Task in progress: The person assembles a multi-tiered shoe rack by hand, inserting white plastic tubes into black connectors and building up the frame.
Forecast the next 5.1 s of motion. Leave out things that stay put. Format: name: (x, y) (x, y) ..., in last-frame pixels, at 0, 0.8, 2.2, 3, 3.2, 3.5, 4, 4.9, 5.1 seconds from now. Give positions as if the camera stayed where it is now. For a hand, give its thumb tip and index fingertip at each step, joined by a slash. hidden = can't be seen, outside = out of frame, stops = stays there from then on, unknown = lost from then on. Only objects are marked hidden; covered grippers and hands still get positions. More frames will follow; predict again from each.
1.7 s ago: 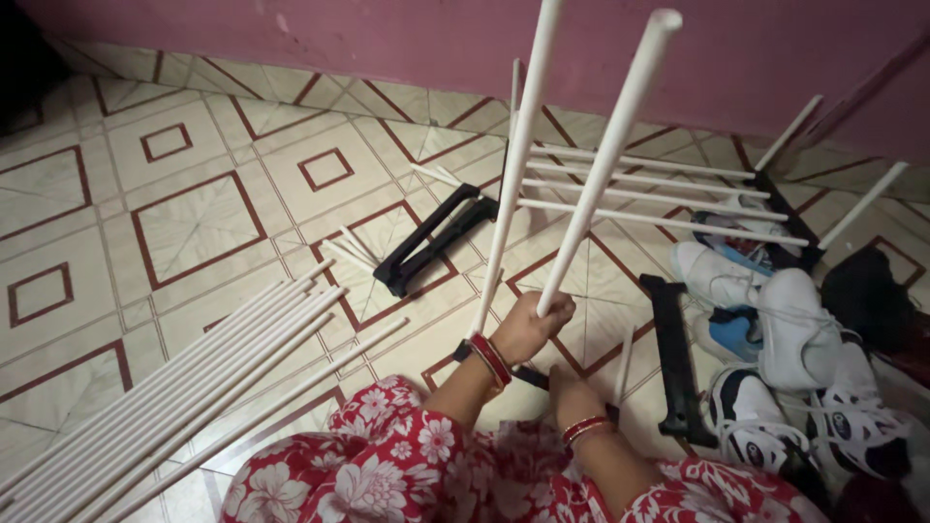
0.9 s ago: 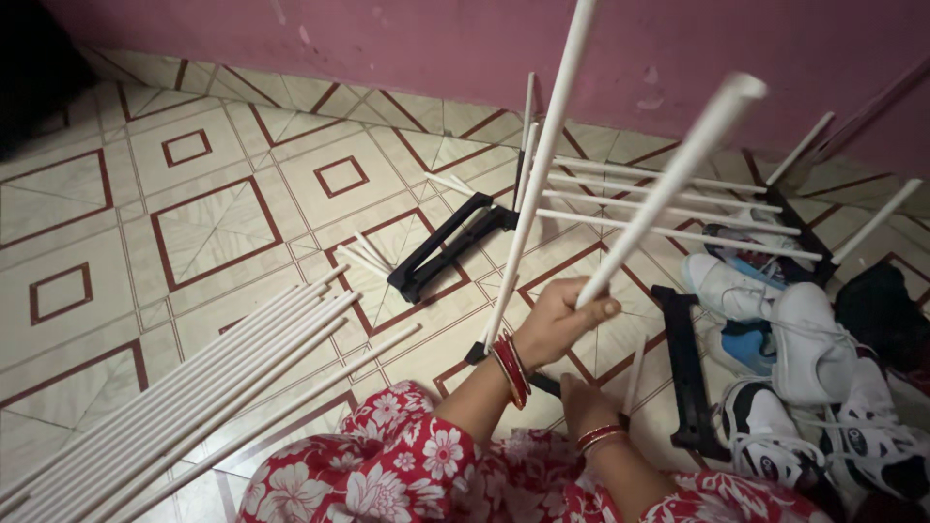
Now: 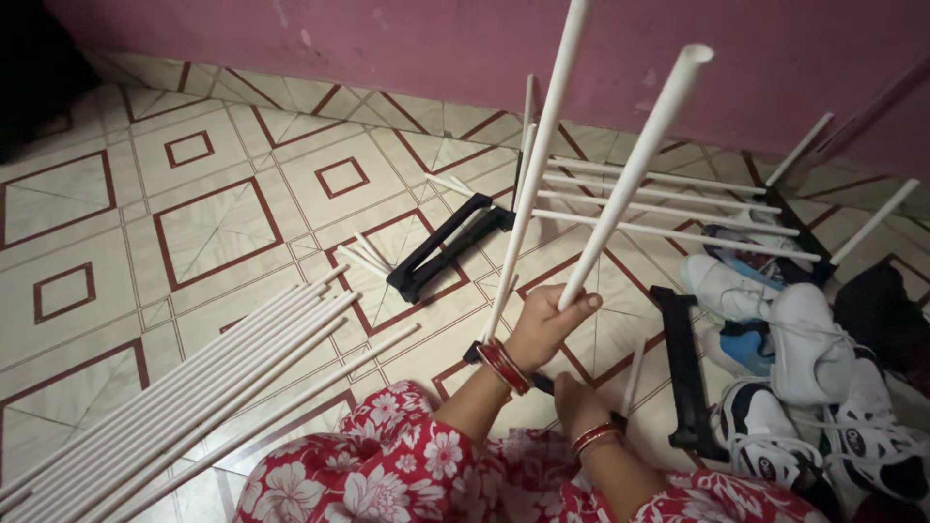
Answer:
long white plastic tube: (603, 232) (613, 228) (627, 224) (559, 243) (560, 229) (595, 241) (600, 288) (614, 261) (623, 254)
long white plastic tube: (532, 182) (532, 182) (532, 182) (544, 184) (550, 176) (544, 181) (533, 196) stops
left hand: (603, 304)/(581, 326) (611, 294)/(585, 311) (554, 356)/(546, 311) (549, 241)/(542, 264) (551, 242)/(542, 264) (545, 245)/(541, 257) (545, 242)/(534, 266) (547, 218)/(542, 218) (554, 175)/(558, 186)
right hand: (566, 387)/(567, 386) (567, 388)/(565, 383) (678, 268)/(654, 238) (760, 136)/(683, 205) (759, 126)/(686, 195) (779, 133)/(689, 165) (744, 80)/(670, 123) outside/(721, 81) outside/(717, 76)

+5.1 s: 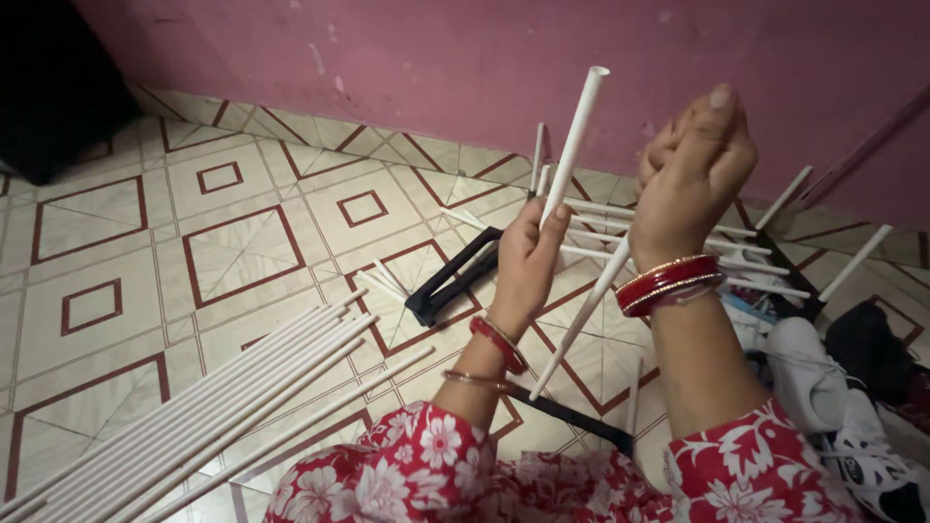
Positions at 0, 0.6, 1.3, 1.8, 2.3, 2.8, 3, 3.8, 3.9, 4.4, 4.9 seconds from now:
long white plastic tube: (625, 250) (616, 262) (588, 271) (616, 277) (615, 260) stops
long white plastic tube: (289, 443) (289, 443) (289, 443) (260, 454) (253, 450) (229, 439) hidden (597, 390) (623, 392) (636, 399) (650, 403)
left hand: (562, 213)/(565, 223) (561, 225)/(559, 253) (423, 347)/(408, 353) (432, 333)/(420, 338) (415, 343)/(407, 347) (445, 294)/(440, 298) (484, 328)/(490, 333) (485, 365)/(485, 359) (500, 375)/(497, 372) (549, 410)/(533, 406) (499, 382)/(476, 374)
right hand: (732, 93)/(686, 142) (742, 99)/(692, 149) (723, 129)/(684, 155) (588, 302)/(596, 292) (571, 352)/(602, 316) (585, 376)/(595, 355) (555, 382)/(567, 346) (788, 376)/(771, 377) (706, 391)/(715, 391) (615, 423)/(633, 428) (642, 422)/(665, 431)

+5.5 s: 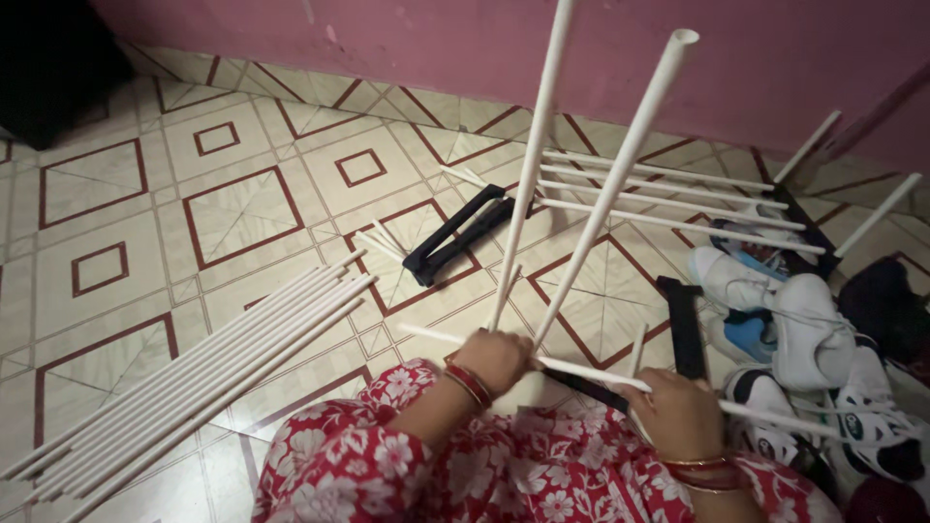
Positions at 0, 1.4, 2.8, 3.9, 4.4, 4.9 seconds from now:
long white plastic tube: (603, 376) (482, 298) (715, 268) (752, 278) (753, 268) (725, 232)
left hand: (538, 365)/(513, 358) (457, 249)/(414, 213) (732, 301)/(776, 237) (520, 261)/(519, 259) stops
right hand: (619, 389)/(642, 396) (628, 374)/(643, 379) (638, 355)/(632, 351) (613, 352)/(610, 350) (610, 352)/(606, 339) (598, 347)/(598, 337)

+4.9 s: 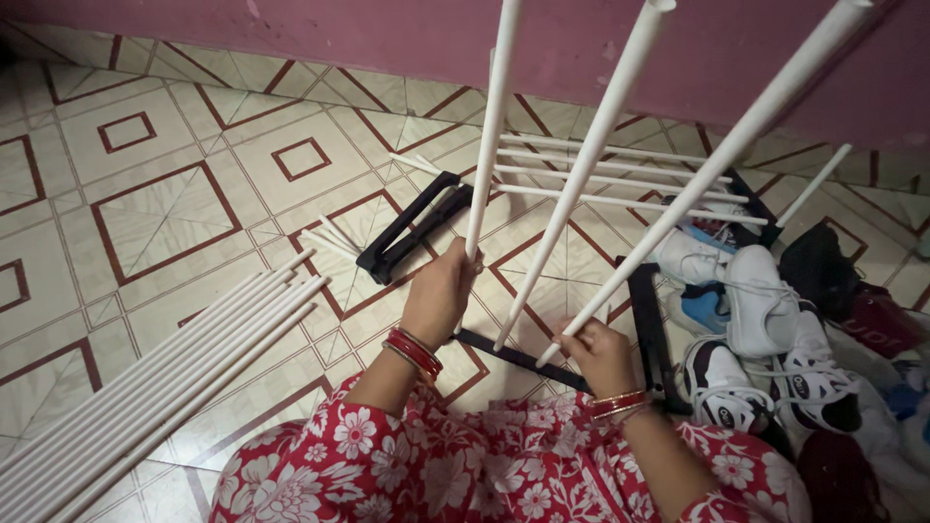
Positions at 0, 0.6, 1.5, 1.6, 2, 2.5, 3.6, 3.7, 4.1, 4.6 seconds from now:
long white plastic tube: (676, 214) (683, 211) (665, 228) (666, 230) (674, 231) (667, 217) (655, 231) (662, 231) (661, 225) (668, 225)
right hand: (559, 337)/(559, 327) (569, 332)/(567, 319) (701, 190)/(665, 228) (694, 196)/(661, 224) (891, 112)/(745, 173) outside/(793, 84) (715, 206)/(659, 245) (702, 213)/(649, 245) (688, 215)/(644, 240) (652, 244)/(620, 269)

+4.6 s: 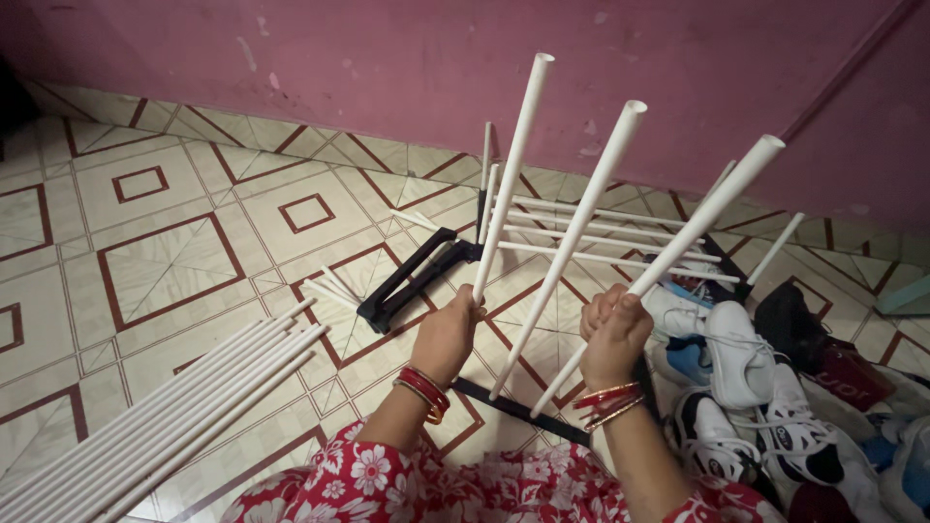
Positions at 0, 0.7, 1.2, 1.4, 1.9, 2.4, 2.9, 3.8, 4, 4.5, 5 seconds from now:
long white plastic tube: (196, 449) (196, 449) (196, 449) (196, 449) (196, 449) (196, 449) (196, 449) (161, 475) (186, 474) (224, 471) hidden
left hand: (480, 308)/(474, 302) (480, 308)/(474, 304) (483, 310)/(474, 303) (484, 307)/(475, 300) (482, 311)/(473, 304) (485, 314)/(474, 306) (431, 339)/(438, 329) (316, 363)/(301, 364) (313, 358)/(303, 356) (378, 283)/(377, 272) (503, 396)/(493, 405)
right hand: (636, 296)/(608, 319) (627, 308)/(599, 331) (622, 326)/(590, 344) (620, 328)/(590, 342) (575, 345)/(575, 338) (560, 379)/(556, 374) (562, 380)/(561, 369) (578, 379)/(598, 348) (578, 380)/(597, 349) (604, 386)/(628, 363) (512, 420)/(528, 381)

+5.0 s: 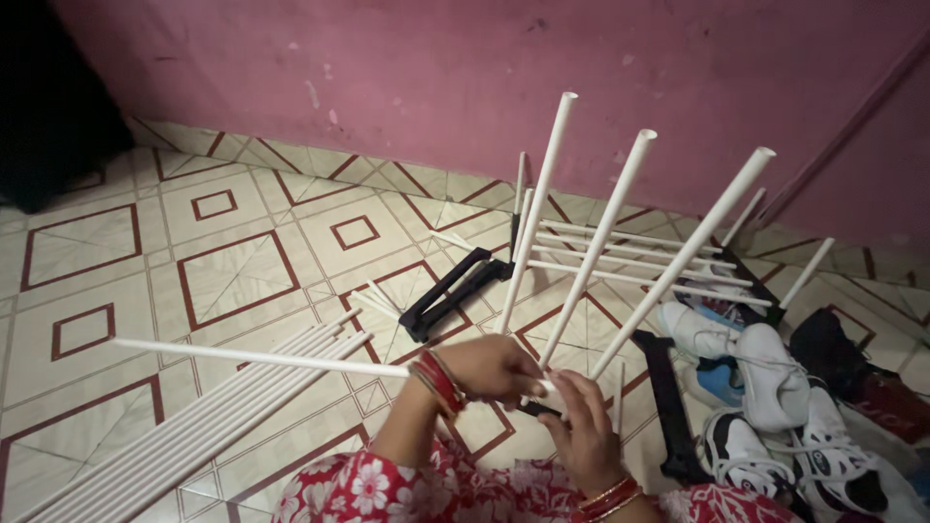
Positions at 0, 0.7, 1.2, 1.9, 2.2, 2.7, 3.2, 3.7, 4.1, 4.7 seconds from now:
long white plastic tube: (327, 365) (535, 353) (793, 407) (784, 339) (759, 318) (750, 329) (763, 331) (755, 324) (757, 324) (731, 292)
left hand: (534, 388)/(524, 397) (444, 349)/(451, 347) (602, 417)/(611, 423) (482, 356)/(478, 331) (505, 331)/(505, 295) (509, 324)/(514, 314) (505, 325)/(510, 320) stops
right hand: (541, 416)/(557, 379) (757, 394)/(769, 379) (728, 431)/(723, 391) (737, 364)/(738, 362) (700, 368)/(703, 366) (705, 368)/(707, 368) (704, 372)/(708, 372) (694, 373)/(697, 372) (691, 374)/(694, 371) (663, 375)/(656, 367)

